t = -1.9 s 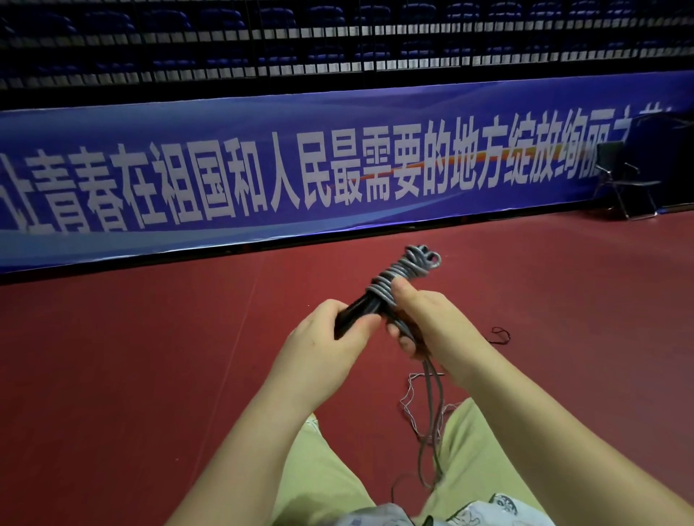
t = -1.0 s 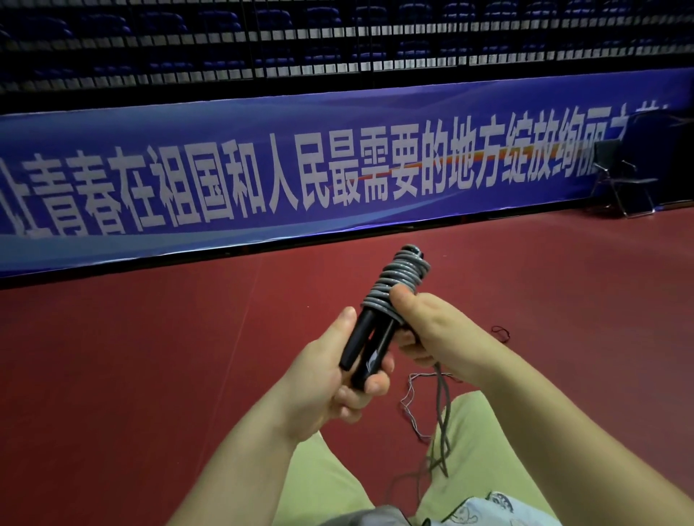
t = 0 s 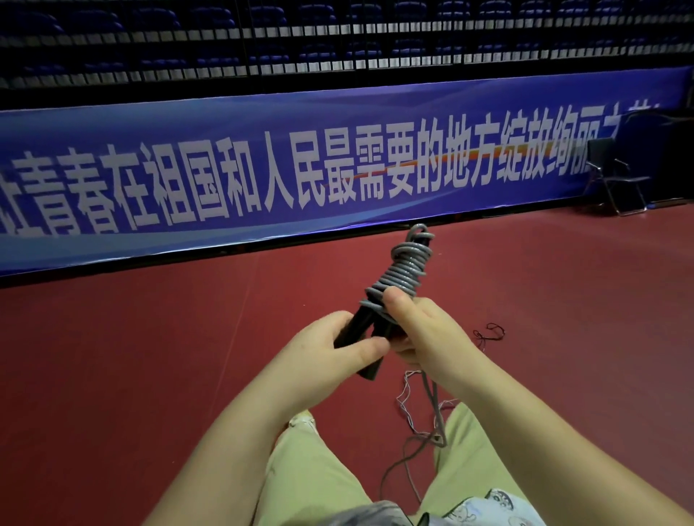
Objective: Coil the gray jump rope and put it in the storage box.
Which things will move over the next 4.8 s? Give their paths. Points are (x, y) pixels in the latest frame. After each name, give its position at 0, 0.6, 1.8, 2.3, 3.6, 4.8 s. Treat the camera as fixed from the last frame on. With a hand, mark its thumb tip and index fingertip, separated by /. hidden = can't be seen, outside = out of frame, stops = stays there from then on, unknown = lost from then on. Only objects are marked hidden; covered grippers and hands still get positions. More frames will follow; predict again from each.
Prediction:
gray jump rope with black handles: (393, 291) (381, 300) (374, 294) (374, 300) (374, 295) (369, 316)
left hand: (388, 340)/(370, 338) (365, 311)/(396, 358) (350, 316)/(369, 340) (365, 335)/(344, 316) (346, 310)/(366, 344) (349, 310)/(377, 360)
right hand: (377, 289)/(379, 335) (385, 290)/(401, 336) (366, 295)/(387, 349) (380, 298)/(378, 343) (375, 304)/(404, 344) (367, 306)/(396, 344)

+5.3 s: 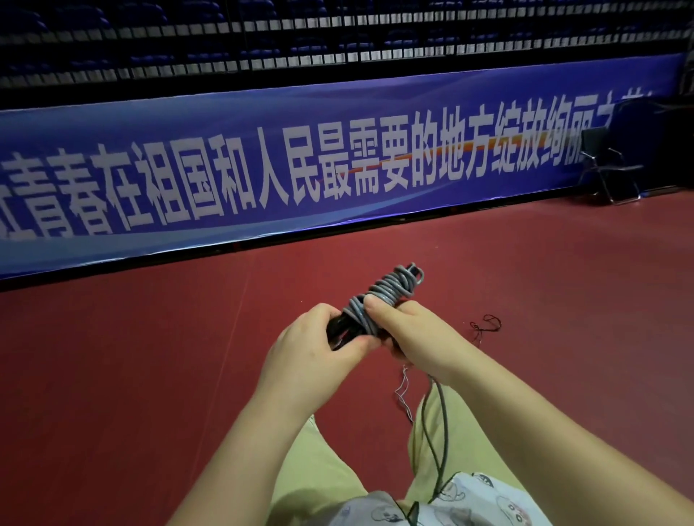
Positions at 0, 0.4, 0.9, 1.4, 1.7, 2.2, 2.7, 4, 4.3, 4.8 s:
gray jump rope with black handles: (370, 308) (376, 316) (369, 313) (372, 312) (380, 317) (365, 319) (365, 306) (356, 325) (367, 341) (357, 338)
left hand: (374, 333)/(346, 329) (346, 303)/(418, 359) (361, 307)/(353, 362) (384, 325)/(360, 350) (349, 289)/(407, 354) (351, 309)/(378, 356) (365, 315)/(354, 341) (369, 344)/(349, 329) (376, 339)/(382, 358) (372, 343)/(363, 346)
right hand: (356, 295)/(379, 334) (369, 309)/(366, 334) (366, 329)/(389, 347) (367, 299)/(387, 327) (390, 306)/(397, 315) (370, 304)/(374, 328) (375, 296)/(386, 335) (366, 294)/(376, 325) (369, 301)/(392, 321) (365, 303)/(372, 333)

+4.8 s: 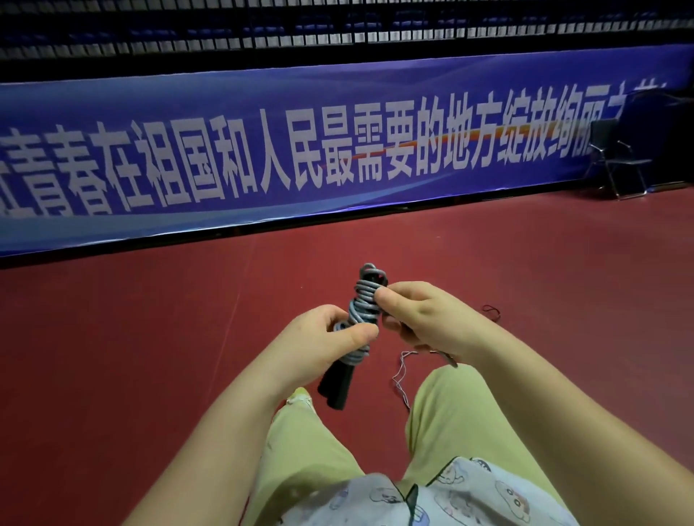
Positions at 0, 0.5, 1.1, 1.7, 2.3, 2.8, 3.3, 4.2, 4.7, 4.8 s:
gray jump rope with black handles: (360, 321) (352, 316) (342, 319) (352, 309) (346, 313) (350, 317) (347, 325) (343, 326) (337, 319) (338, 315)
left hand: (375, 327)/(366, 329) (365, 319)/(370, 314) (372, 322)/(356, 308) (379, 303)/(370, 272) (379, 316)/(348, 299) (379, 322)/(366, 269) (365, 330)/(358, 277) (370, 327)/(354, 278) (367, 331)/(360, 293) (370, 323)/(360, 287)
right hand: (370, 286)/(376, 316) (405, 312)/(403, 325) (405, 283)/(391, 281) (387, 266)/(387, 262) (369, 281)/(370, 279) (370, 290)/(372, 287) (354, 298)/(362, 298) (348, 281)/(361, 290) (354, 289)/(368, 289) (360, 296)/(362, 274)

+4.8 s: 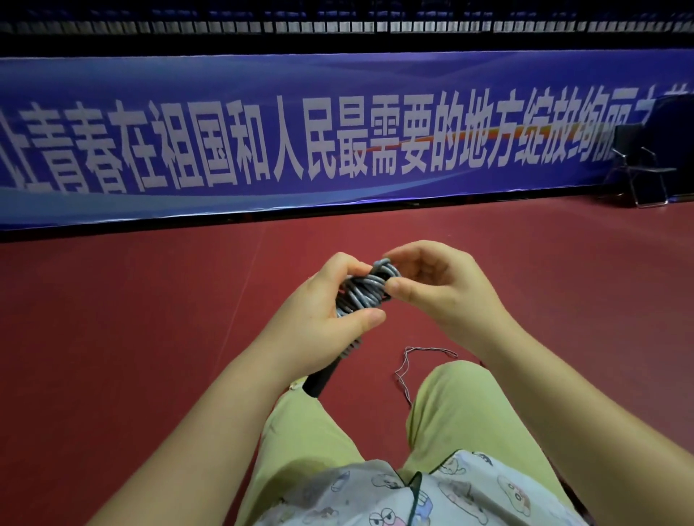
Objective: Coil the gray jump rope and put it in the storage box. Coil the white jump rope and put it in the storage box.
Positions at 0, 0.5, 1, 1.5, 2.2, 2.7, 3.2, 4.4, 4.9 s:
gray jump rope with black handles: (356, 302) (378, 293) (371, 294) (395, 313) (376, 324) (390, 325) (496, 328) (593, 525) (593, 525)
left hand: (388, 311)/(379, 275) (402, 310)/(395, 267) (391, 317)/(390, 269) (417, 338)/(419, 286) (393, 345)/(395, 310) (418, 322)/(417, 299) (505, 294)/(506, 297) (506, 397)/(497, 401) (438, 396)/(433, 407)
right hand: (379, 284)/(382, 263) (403, 276)/(414, 261) (391, 281)/(409, 267) (424, 285)/(411, 289) (397, 297)/(406, 303) (418, 264)/(424, 278) (559, 304)/(510, 308) (524, 412)/(529, 420) (457, 407)/(460, 413)

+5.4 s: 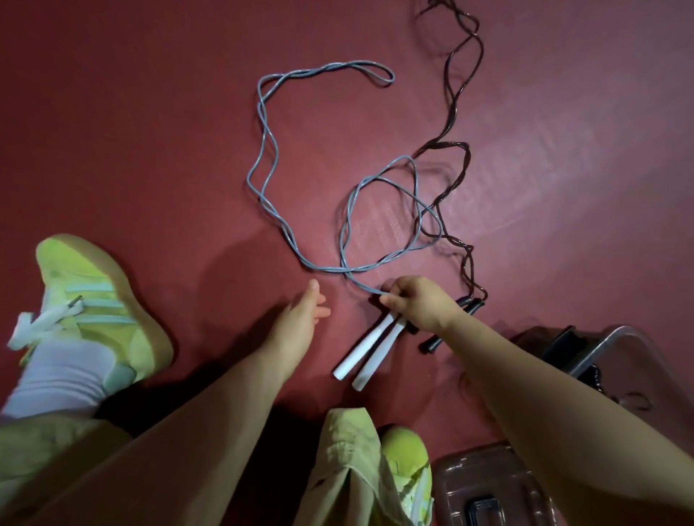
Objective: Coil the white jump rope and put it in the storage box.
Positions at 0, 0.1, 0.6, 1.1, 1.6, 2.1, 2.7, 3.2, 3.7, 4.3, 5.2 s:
jump rope with white handles: (367, 298) (369, 307) (340, 299) hidden hidden hidden hidden hidden hidden hidden hidden
left hand: (314, 283)/(330, 298) (320, 286)/(337, 297) (354, 316)/(343, 333) unknown
right hand: (381, 298)/(393, 306) (383, 287)/(389, 308) (368, 218)/(361, 239) unknown

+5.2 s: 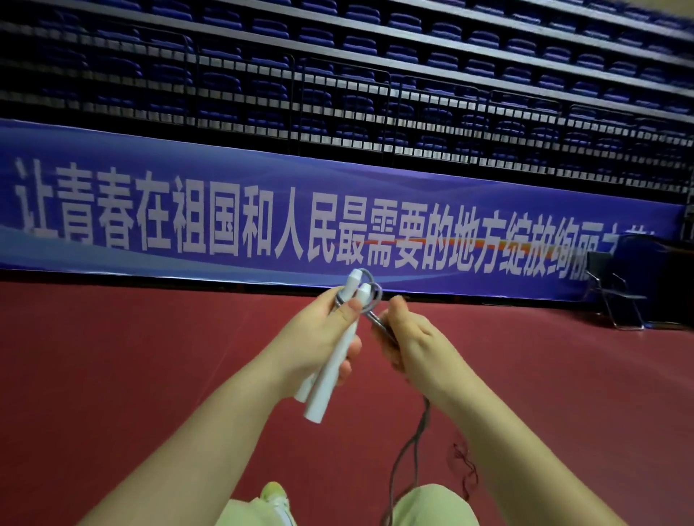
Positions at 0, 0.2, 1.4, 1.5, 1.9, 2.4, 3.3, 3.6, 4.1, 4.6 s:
jump rope with white handles: (342, 336) (307, 337) (357, 372) (357, 370) (360, 367) (354, 356) (387, 355) (358, 346) (340, 345) (355, 366)
left hand: (368, 291)/(376, 301) (337, 298)/(336, 309) (388, 329)/(400, 350) (390, 329)/(402, 348) (393, 343)/(382, 347) (366, 361)/(363, 361) (388, 375)/(385, 369) (379, 358)/(382, 360) (357, 349)/(361, 349) (366, 390)/(361, 390)
right hand: (386, 292)/(383, 344) (382, 348)/(380, 344) (401, 318)/(394, 336) (407, 317)/(396, 340) (393, 327)/(397, 366) (383, 326)/(391, 357) (386, 290)/(403, 305) (373, 316)/(383, 328) (362, 329)/(366, 350) (376, 340)/(374, 366)

